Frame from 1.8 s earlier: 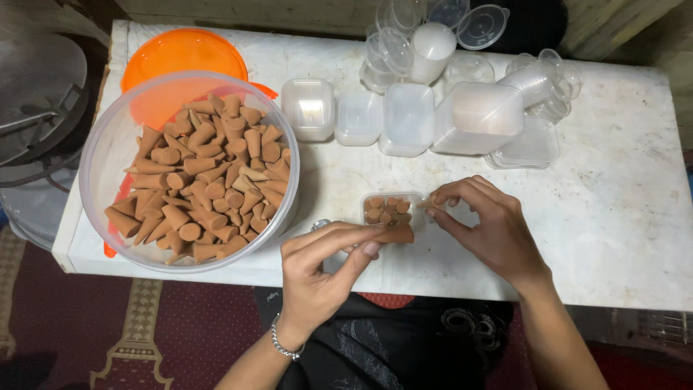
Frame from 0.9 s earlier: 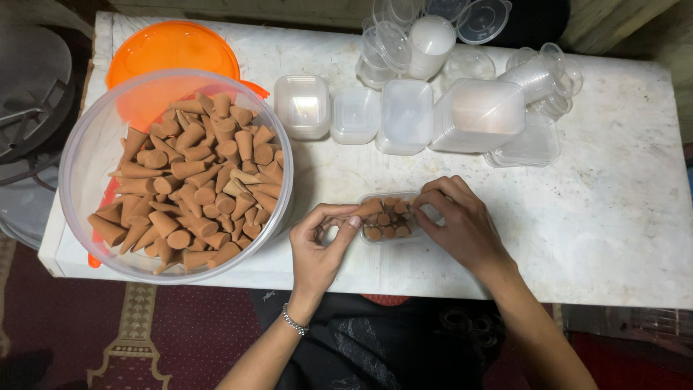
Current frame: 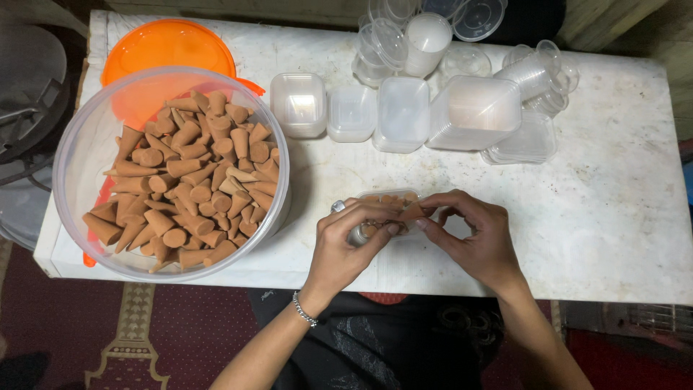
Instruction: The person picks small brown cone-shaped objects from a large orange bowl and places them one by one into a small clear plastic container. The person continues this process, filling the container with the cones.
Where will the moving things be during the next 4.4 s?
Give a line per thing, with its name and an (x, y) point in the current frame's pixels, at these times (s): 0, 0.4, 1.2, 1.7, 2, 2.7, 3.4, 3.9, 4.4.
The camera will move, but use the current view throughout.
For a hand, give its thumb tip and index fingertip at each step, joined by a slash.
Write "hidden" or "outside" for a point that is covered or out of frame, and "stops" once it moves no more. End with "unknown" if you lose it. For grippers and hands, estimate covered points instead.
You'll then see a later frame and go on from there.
small brown cone: (409, 213) (426, 210) (412, 207) stops
left hand: (398, 225)/(400, 215) (385, 260)/(365, 188) (372, 247)/(365, 191) (372, 247)/(365, 190) (372, 248)/(366, 191) (337, 262)/(329, 253) (86, 263)/(57, 260) (90, 217)/(53, 163) (122, 177)/(105, 194)
right hand: (418, 222)/(420, 203) (432, 218)/(435, 207) (412, 217)/(417, 214) (412, 214)/(418, 214) (412, 214)/(415, 212) (434, 208)/(427, 202) (285, 200)/(283, 194) (127, 173)/(129, 166) (122, 138)/(122, 127)

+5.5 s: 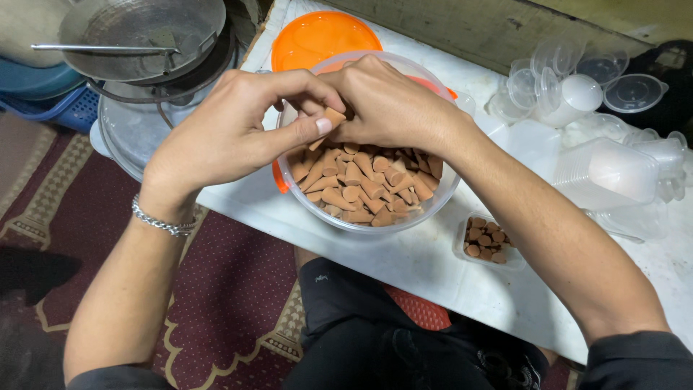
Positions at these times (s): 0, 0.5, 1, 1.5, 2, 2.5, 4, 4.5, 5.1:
small brown cone: (327, 125) (329, 141) (535, 299) (531, 253) (496, 236) (500, 237) (490, 238) (504, 243) (528, 240)
small brown cone: hidden (384, 102) (556, 185) (559, 245) (529, 254) (528, 254) (522, 251) (541, 254) (544, 252)
left hand: (332, 123)/(339, 116) (328, 134)/(326, 113) (540, 307)/(537, 286) (511, 254)/(524, 242) (490, 243)/(495, 235) (497, 245)/(501, 237) (485, 243)/(487, 236) (502, 256)/(502, 246) (534, 260)/(546, 235)
right hand: (323, 126)/(330, 124) (387, 99)/(372, 96) (559, 185)/(554, 165) (560, 249)/(564, 234) (529, 260)/(534, 249) (526, 263)/(530, 257) (525, 262)/(524, 255) (546, 264)/(541, 246) (547, 260)/(546, 243)

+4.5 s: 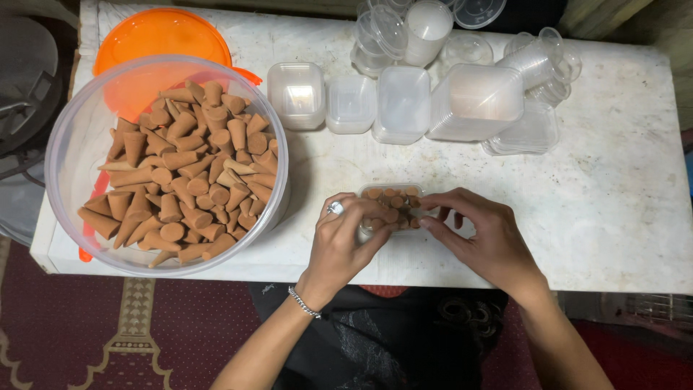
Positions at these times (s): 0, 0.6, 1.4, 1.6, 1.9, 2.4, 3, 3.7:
small brown cone: (382, 213) (398, 205) (398, 201) (398, 201) (397, 201) (397, 202) (392, 208) (392, 208)
left hand: (389, 225)/(382, 217) (417, 220)/(414, 193) (412, 215)/(411, 180) (413, 216)/(412, 179) (408, 214)/(411, 178) (409, 212)/(410, 178) (403, 195)/(400, 165) (367, 225)/(358, 191)
right hand: (427, 221)/(419, 204) (430, 215)/(426, 198) (436, 217)/(432, 204) (430, 223)/(427, 214) (422, 225)/(418, 222) (417, 230)/(418, 227) (426, 227)/(420, 216) (420, 210)/(421, 185)

